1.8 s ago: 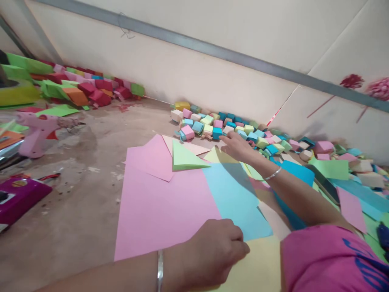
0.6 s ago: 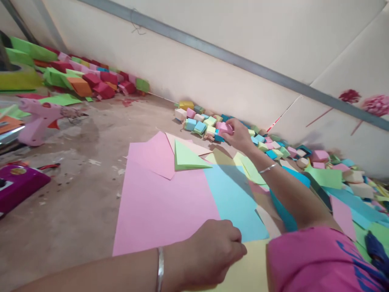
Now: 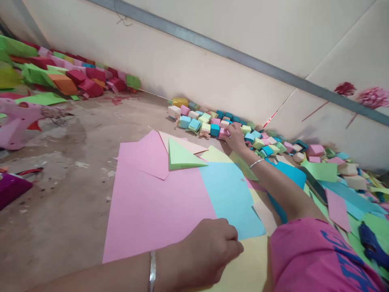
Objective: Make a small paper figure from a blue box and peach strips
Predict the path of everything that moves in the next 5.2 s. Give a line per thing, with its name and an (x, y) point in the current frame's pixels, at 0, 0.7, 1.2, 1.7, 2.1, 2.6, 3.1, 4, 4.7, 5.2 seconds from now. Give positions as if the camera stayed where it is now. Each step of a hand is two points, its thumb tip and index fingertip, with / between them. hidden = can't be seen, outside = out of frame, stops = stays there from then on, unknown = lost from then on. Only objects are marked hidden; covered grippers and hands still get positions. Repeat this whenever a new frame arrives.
folded light green paper: (182, 157) (182, 157) (182, 157) (182, 157) (182, 157) (182, 157) (182, 157) (182, 157) (182, 157) (193, 152)
left hand: (225, 255)/(227, 260) (221, 254)/(225, 260) (223, 254)/(226, 261) (224, 254)/(227, 260) (225, 256)/(228, 260) (226, 255)/(229, 260) (223, 254)/(226, 260) (214, 201)/(230, 192) (179, 158)/(184, 155) (185, 147)/(189, 146)
right hand: (224, 135)/(223, 131) (224, 131)/(224, 121) (220, 133)/(222, 119) (214, 128)/(211, 125) (215, 121)/(215, 116) (216, 115)/(218, 108) (229, 124)/(227, 119) (319, 226)/(302, 213) (335, 214)/(324, 205) (328, 214)/(318, 207)

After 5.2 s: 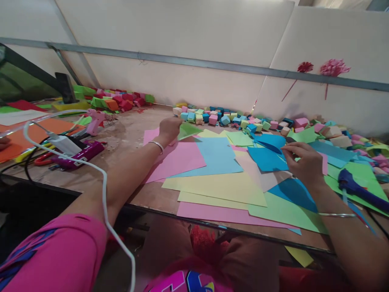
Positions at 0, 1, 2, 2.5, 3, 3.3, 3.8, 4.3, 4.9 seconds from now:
folded light green paper: (188, 131) (242, 163) (230, 151) (225, 146) (218, 146) stops
slim metal craft knife: hidden (294, 161) (296, 161) (302, 154) (320, 146) (256, 157) (252, 161) (251, 163) (245, 168)
left hand: (181, 125)/(185, 126) (226, 166)/(226, 162) (219, 154)/(213, 155) (216, 150)/(209, 151) (208, 150)/(205, 148) (207, 149)/(204, 149) (207, 150)/(204, 150) (207, 150)/(204, 150) (213, 157)/(220, 158)
right hand: (284, 151)/(280, 150) (254, 166)/(253, 158) (297, 158)/(298, 157) (312, 168)/(312, 165) (329, 159)/(323, 155) (271, 164)/(261, 159) (269, 168)/(257, 162) (266, 170)/(253, 164) (256, 172)/(248, 170)

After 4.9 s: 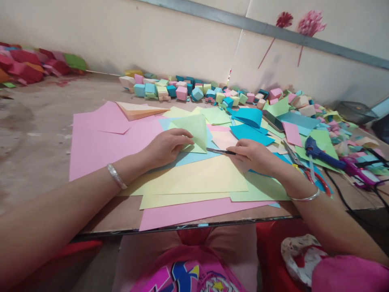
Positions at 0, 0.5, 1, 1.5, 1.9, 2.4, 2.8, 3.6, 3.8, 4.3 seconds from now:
folded light green paper: (190, 132) (179, 142) (180, 148) (180, 148) (181, 149) (182, 149) (189, 153) stops
slim metal craft knife: (223, 152) (222, 163) (217, 167) (217, 168) (214, 169) (212, 169) (215, 166) (200, 174) (192, 176) (189, 177)
left hand: (184, 144)/(194, 144) (196, 157)/(203, 152) (200, 164)/(210, 153) (201, 164)/(210, 153) unknown
right hand: (235, 154)/(226, 152) (233, 165)/(223, 164) (232, 168)/(218, 169) (233, 170)/(221, 172) (230, 171)/(218, 174) (230, 171)/(216, 174) (232, 168)/(219, 171) (217, 176)/(203, 178) (210, 177)/(196, 181) (204, 181)/(194, 185)

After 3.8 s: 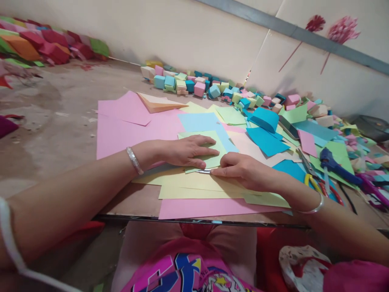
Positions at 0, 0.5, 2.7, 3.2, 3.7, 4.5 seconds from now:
folded light green paper: (204, 150) (202, 150) (230, 113) (227, 121) stops
folded peach paper: (158, 103) (158, 103) (158, 103) (164, 102) (235, 130) (210, 155)
slim metal craft knife: (207, 172) (205, 172) (270, 134) (254, 124) (290, 136) (290, 136)
left hand: (206, 168)/(219, 155) (206, 168)/(217, 155) (183, 110)/(181, 102) (161, 109)/(155, 110) (216, 116)/(218, 104) (207, 139)/(211, 139)
right hand: (225, 175)/(211, 177) (220, 179)/(209, 181) (257, 131)/(249, 133) (240, 141)/(236, 142) (239, 140)/(236, 121) (225, 161)/(224, 159)

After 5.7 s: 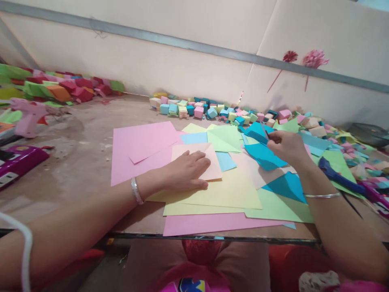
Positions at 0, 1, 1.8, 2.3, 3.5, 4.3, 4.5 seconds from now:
folded peach paper: (198, 162) (197, 171) (196, 161) (196, 163) (191, 155) (184, 156) (184, 156)
slim metal craft knife: hidden (241, 150) (239, 149) (235, 152) (231, 164) (228, 170) (227, 170)
left hand: (209, 187)/(208, 172) (208, 180)/(206, 177) (190, 146)/(191, 137) (189, 144)/(190, 143) (202, 157)/(204, 152) (207, 172)/(215, 161) (207, 173)/(215, 161)

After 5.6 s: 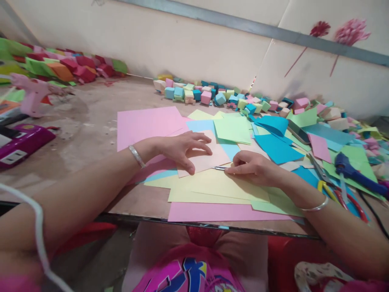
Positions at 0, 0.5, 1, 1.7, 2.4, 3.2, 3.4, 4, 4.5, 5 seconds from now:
folded peach paper: (204, 156) (203, 155) (203, 157) (201, 152) (201, 152) (201, 146) (201, 156) (199, 151) (215, 129) (217, 127)
slim metal craft knife: (222, 169) (217, 172) (197, 178) (294, 124) (286, 149) stops
left hand: (194, 173)/(212, 156) (194, 174)/(211, 156) (195, 175)/(211, 156) (194, 171)/(210, 153) (198, 169)/(208, 155) (216, 159)/(224, 155) (204, 140)/(206, 132) (195, 128)/(188, 131) (199, 100)/(196, 106) (201, 115)/(198, 103)
right hand: (234, 173)/(225, 174) (232, 179)/(223, 179) (205, 183)/(216, 184) (298, 127)/(296, 124) (252, 126)/(249, 132) (244, 136)/(241, 141) (244, 137)/(241, 142) (241, 133)/(236, 131) (242, 128)/(242, 131) (242, 129)/(242, 133)

